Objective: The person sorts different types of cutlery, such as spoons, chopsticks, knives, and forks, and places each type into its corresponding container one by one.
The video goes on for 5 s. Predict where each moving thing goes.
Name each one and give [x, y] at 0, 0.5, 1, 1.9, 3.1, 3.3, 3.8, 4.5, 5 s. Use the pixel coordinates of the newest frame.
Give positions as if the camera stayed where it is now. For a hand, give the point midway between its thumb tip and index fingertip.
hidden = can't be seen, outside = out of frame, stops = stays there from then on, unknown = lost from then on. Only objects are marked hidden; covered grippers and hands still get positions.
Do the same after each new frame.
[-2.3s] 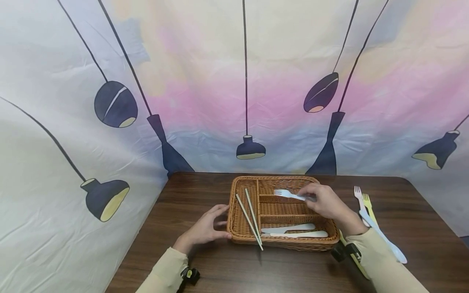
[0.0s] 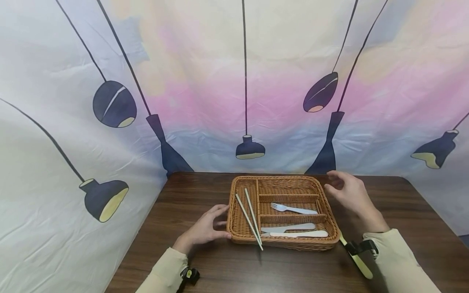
yellow plastic fork: [373, 216] [373, 216] [373, 216] [373, 216] [370, 208] [370, 208] [369, 207] [372, 209] [367, 206]
light blue plastic spoon: [381, 232] [381, 232] [381, 232] [381, 232] [382, 234] [380, 234] [378, 232] [377, 236] [364, 230]
right hand: [322, 180] [334, 179] [341, 180] [357, 195] [368, 207] [368, 209] [368, 209] [367, 205] [361, 199]

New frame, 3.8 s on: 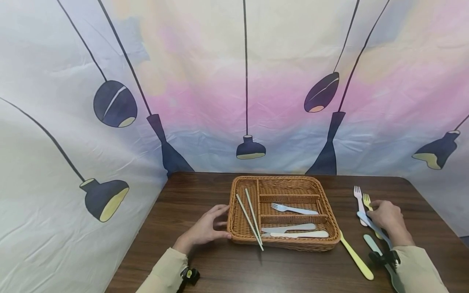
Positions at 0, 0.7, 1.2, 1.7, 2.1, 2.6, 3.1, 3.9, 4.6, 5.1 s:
yellow plastic fork: [370, 208] [373, 210] [369, 206] [361, 199] [351, 192] [336, 189] [323, 185] [307, 187] [295, 191] [292, 195]
light blue plastic spoon: [380, 234] [379, 238] [386, 245] stops
right hand: [369, 210] [368, 206] [362, 200] [352, 193] [342, 189] [327, 187] [316, 184] [299, 186] [286, 190] [283, 194]

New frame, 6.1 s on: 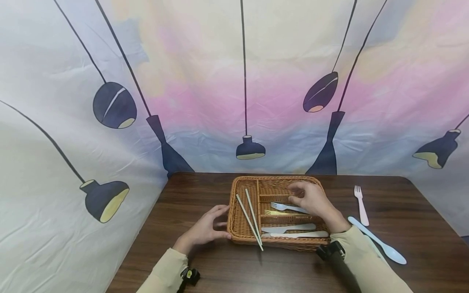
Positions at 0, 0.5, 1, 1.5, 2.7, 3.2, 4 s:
right hand: [283, 193] [286, 192] [294, 187] [307, 182] [332, 183] [337, 184] [344, 189]

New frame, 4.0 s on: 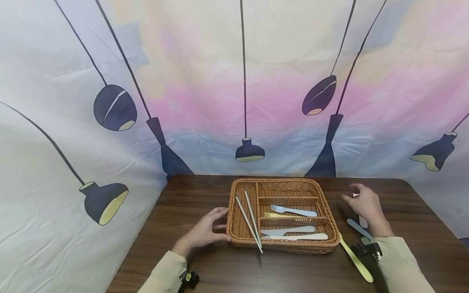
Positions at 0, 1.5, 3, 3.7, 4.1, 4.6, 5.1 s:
pale pink plastic fork: [363, 221] [358, 201] [356, 204] [348, 196] [342, 192] [333, 189] [321, 187]
right hand: [343, 191] [355, 202] [351, 201] [342, 193] [334, 188] [325, 186] [316, 185]

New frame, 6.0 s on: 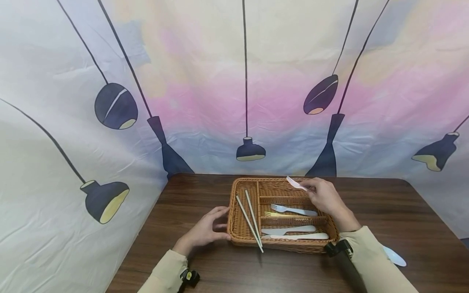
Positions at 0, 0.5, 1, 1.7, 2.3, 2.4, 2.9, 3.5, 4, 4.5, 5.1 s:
pale pink plastic fork: [304, 188] [296, 193] [291, 198] [290, 206] stops
light blue plastic spoon: [389, 253] [389, 253] [389, 253] [389, 253] [389, 253] [389, 253] [389, 253] [389, 253] [389, 253] [389, 253] [360, 227]
right hand: [298, 188] [289, 192] [284, 198] [285, 197] [290, 196] [292, 195] [300, 192] [316, 190] [334, 198] [346, 210] [348, 221]

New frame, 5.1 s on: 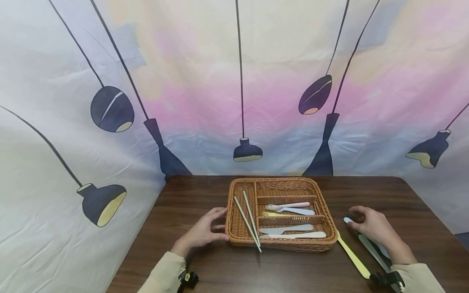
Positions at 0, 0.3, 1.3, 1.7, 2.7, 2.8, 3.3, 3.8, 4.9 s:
light blue plastic spoon: [352, 223] [353, 223] [353, 225] [352, 222] [336, 196] [332, 194] [317, 185] [306, 181] [282, 177]
right hand: [345, 219] [344, 221] [346, 225] [345, 221] [327, 197] [324, 195] [310, 185] [298, 180] [276, 177]

